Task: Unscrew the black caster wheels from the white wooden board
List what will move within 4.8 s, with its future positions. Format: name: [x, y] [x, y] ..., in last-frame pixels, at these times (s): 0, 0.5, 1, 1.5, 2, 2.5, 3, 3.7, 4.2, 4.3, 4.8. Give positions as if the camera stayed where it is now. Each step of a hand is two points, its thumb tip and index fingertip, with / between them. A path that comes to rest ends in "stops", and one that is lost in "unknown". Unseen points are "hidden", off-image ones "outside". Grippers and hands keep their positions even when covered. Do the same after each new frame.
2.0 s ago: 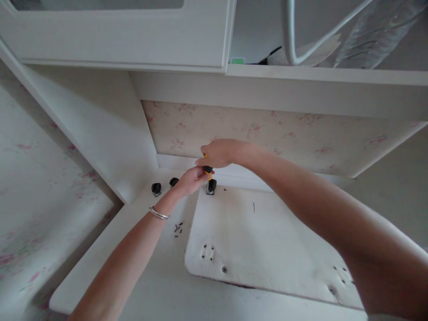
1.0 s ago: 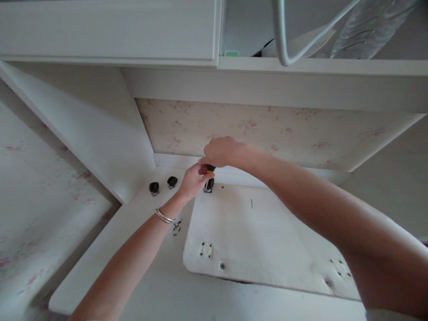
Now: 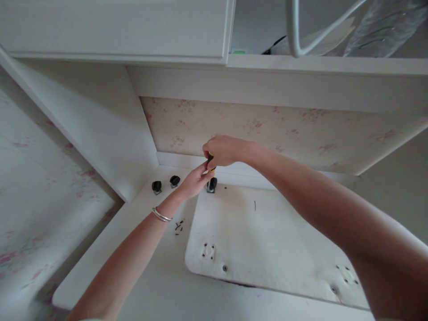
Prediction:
yellow and black screwdriver: [210, 166] [210, 168] [212, 168] [210, 166] [210, 167] [211, 166] [210, 167] [209, 171] [210, 174] [211, 175] [248, 203]
left hand: [215, 173]/[216, 168] [215, 174]/[210, 168] [213, 173]/[214, 168] [214, 172]/[215, 165] [215, 173]/[215, 167] [216, 172]/[215, 164] [216, 175]/[215, 168] [218, 176]/[215, 171] [218, 184]/[211, 171] [212, 187]/[205, 174] [192, 225]/[192, 225]
right hand: [209, 168]/[208, 159] [202, 161]/[213, 159] [218, 164]/[208, 167] [213, 166]/[207, 162] [212, 167]/[206, 163] [211, 166]/[205, 161] [209, 168]/[205, 158] [208, 166]/[208, 158] [210, 171]/[206, 165] [216, 172]/[210, 165] [258, 209]/[262, 199]

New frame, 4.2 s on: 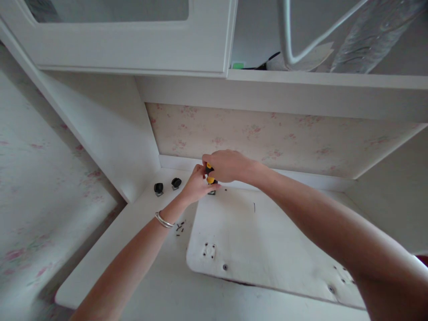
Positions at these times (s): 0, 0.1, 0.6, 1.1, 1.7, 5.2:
yellow and black screwdriver: [211, 176] [212, 176] [247, 203] [233, 235] [226, 240] [265, 232]
small dark screw: hidden hidden [205, 201] [190, 208] [182, 210] hidden
left hand: [219, 185]/[212, 173] [213, 188]/[206, 176] [194, 223]/[193, 224] [192, 220]/[194, 222] [184, 216]/[186, 218] unknown
right hand: [211, 173]/[208, 167] [217, 173]/[211, 167] [257, 208]/[260, 200] [248, 240]/[245, 244] [241, 246]/[238, 251] [283, 246]/[282, 250]

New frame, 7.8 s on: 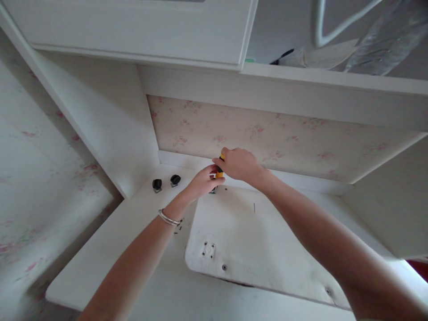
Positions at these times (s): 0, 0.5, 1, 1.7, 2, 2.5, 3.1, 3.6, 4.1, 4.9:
right hand: [216, 158]/[226, 159] [221, 166]/[220, 161] [214, 160]/[223, 160] [220, 169]/[219, 167] [224, 171]/[217, 167] [224, 170]/[217, 172] [216, 167]/[219, 165] [211, 163]/[223, 160] [218, 170]/[220, 162] [222, 167]/[219, 162]

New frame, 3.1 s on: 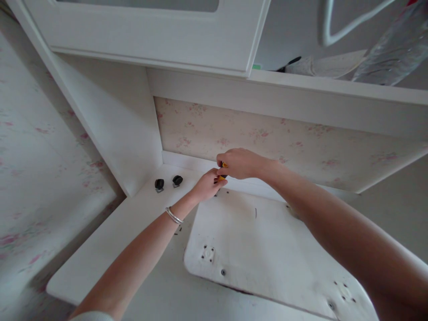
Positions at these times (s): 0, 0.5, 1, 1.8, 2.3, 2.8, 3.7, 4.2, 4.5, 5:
right hand: [219, 170]/[222, 168] [214, 166]/[226, 163] [221, 173]/[223, 165] [225, 170]/[222, 165] [223, 171]/[223, 166] [218, 166]/[226, 164] [215, 167]/[224, 160] [216, 170]/[223, 162] [229, 174]/[219, 170] [228, 174]/[220, 168]

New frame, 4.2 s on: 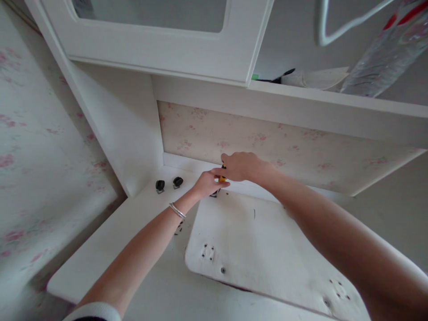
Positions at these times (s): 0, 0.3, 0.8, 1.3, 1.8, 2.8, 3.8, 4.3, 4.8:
yellow and black screwdriver: [222, 177] [224, 174] [223, 174] [225, 176] [228, 178] [239, 186] [286, 240] [284, 246] [283, 245]
left hand: [228, 184]/[225, 181] [227, 182]/[228, 180] [227, 182]/[228, 180] [228, 183]/[229, 181] [225, 187]/[223, 174] [205, 215]/[206, 216] [214, 200]/[216, 201] stops
right hand: [217, 171]/[223, 163] [229, 175]/[220, 171] [228, 175]/[221, 170] [228, 178]/[222, 170] [233, 178]/[226, 174] [252, 188]/[241, 182] [302, 251]/[298, 239] [299, 257]/[295, 244] [298, 256]/[293, 244]

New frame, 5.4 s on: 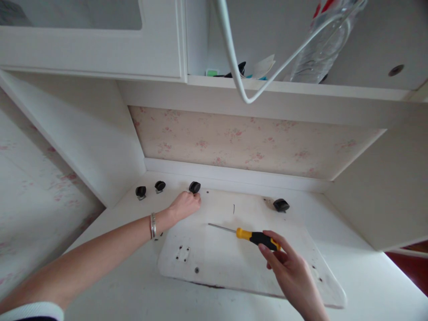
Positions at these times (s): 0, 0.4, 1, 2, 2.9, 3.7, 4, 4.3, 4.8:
yellow and black screwdriver: [251, 236] [251, 237] [242, 215] [177, 172] [180, 168] stops
left hand: [192, 201]/[194, 202] [193, 198]/[195, 199] [158, 218]/[159, 219] [156, 245]/[164, 241] [155, 254]/[166, 250] [154, 253]/[160, 245] stops
right hand: [263, 243]/[263, 234] [263, 245]/[263, 235] [251, 207]/[255, 207] [174, 165]/[181, 166] [175, 159]/[183, 158] [172, 160]/[180, 159] [175, 165]/[180, 162] [184, 165]/[180, 163] [179, 165]/[181, 164]

